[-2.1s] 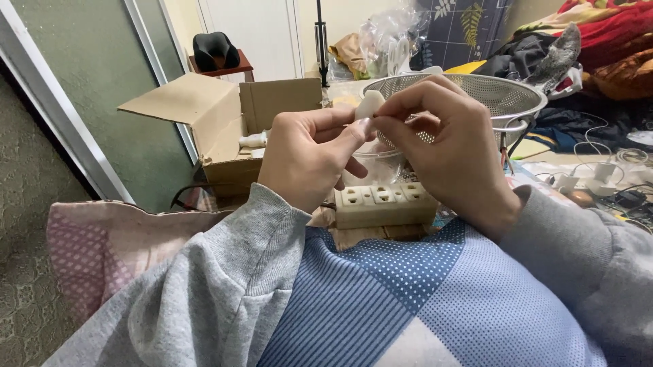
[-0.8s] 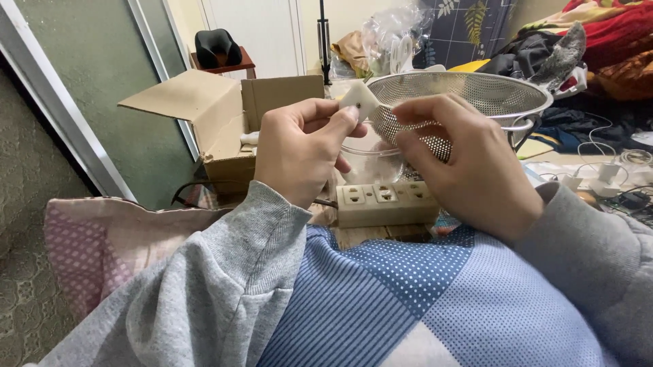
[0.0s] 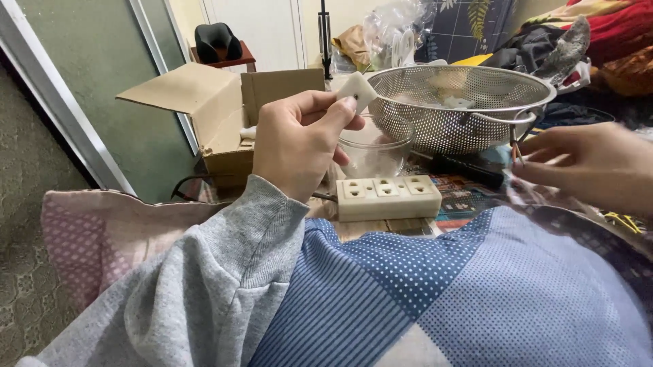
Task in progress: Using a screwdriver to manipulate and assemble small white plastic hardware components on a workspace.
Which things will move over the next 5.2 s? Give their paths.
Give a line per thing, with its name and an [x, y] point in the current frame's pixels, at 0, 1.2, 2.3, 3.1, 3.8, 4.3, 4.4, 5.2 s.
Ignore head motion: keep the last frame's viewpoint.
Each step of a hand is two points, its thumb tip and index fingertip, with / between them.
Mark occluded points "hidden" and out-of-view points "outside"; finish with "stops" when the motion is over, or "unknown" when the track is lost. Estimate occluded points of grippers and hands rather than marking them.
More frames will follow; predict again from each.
white plastic plug adapter: [356, 93] [356, 94] [338, 89] [341, 91] [334, 84] [341, 93] [340, 92] [347, 93]
black-handled screwdriver: [459, 169] hidden [438, 64] [421, 102] [414, 105] [425, 101] [424, 101] [432, 93]
left hand: [351, 100]/[360, 106] [351, 101]/[358, 105] [335, 95]/[346, 112] [340, 99]/[347, 107] [337, 92]/[330, 86] [343, 99]/[344, 103] [343, 98]/[343, 102] [348, 103]/[349, 105]

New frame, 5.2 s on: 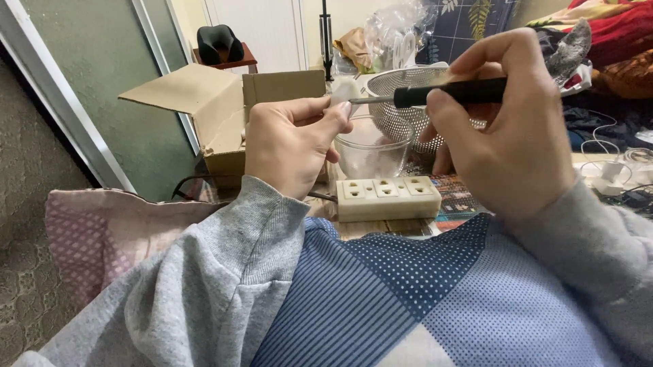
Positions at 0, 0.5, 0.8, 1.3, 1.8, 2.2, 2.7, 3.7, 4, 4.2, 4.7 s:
left hand: [346, 105]/[347, 107] [345, 103]/[340, 95] [347, 103]/[343, 97] [348, 106]/[343, 99] [343, 102]/[344, 97] [349, 102]/[348, 103] [348, 102]/[347, 100] [347, 101]/[343, 92] [349, 99]/[346, 90] [348, 94]/[351, 85] [346, 97]/[349, 93]
right hand: [434, 85]/[455, 77] [428, 74]/[439, 105] [432, 78]/[446, 96] [438, 68]/[454, 111] [440, 79]/[455, 84] [434, 71]/[447, 108] [434, 68]/[454, 96] [423, 91]/[433, 90] [429, 73]/[443, 106] [436, 59]/[453, 114] [433, 74]/[436, 80]

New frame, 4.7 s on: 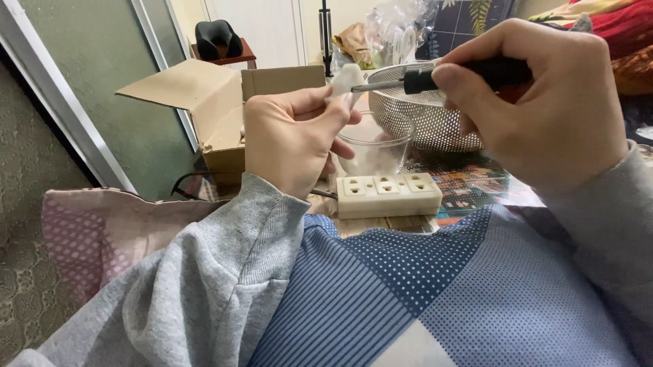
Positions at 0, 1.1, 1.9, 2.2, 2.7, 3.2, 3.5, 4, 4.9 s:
white plastic plug adapter: [347, 83] [336, 71] [344, 84] [346, 86] [345, 85] [343, 84] [343, 88] [371, 101] [391, 106]
black-handled screwdriver: [437, 79] [517, 82] [449, 180] [446, 173] hidden hidden hidden hidden hidden
left hand: [351, 92]/[353, 88] [336, 78]/[339, 81] [345, 79]/[347, 100] [349, 82]/[349, 105] [348, 80]/[351, 100] [345, 80]/[348, 102] [340, 74]/[344, 105] [385, 91]/[370, 109] [388, 94]/[388, 117]
right hand: [439, 68]/[442, 75] [515, 43]/[525, 66] [449, 188]/[434, 183] [444, 177]/[432, 175] [371, 164]/[361, 159] [380, 149]/[368, 151] [462, 89]/[413, 82] [394, 126]/[382, 63] [385, 128]/[382, 81]

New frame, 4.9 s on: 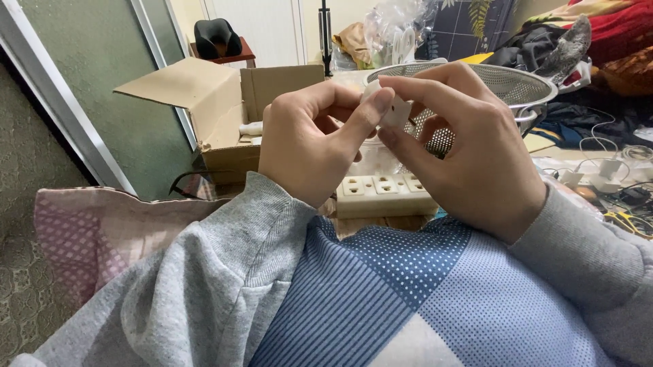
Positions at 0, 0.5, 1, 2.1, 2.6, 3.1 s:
white plastic plug adapter: [390, 105] [439, 65] [471, 89] [445, 75] hidden hidden
left hand: [387, 93]/[387, 116] [369, 81]/[376, 118] [370, 88]/[376, 124] [427, 199]/[448, 223] outside/[474, 363] outside/[406, 366]
right hand: [384, 127]/[381, 80] [440, 70]/[458, 67] [481, 76]/[490, 66] [451, 62]/[448, 70] [401, 119]/[384, 126] [386, 146]/[370, 154]

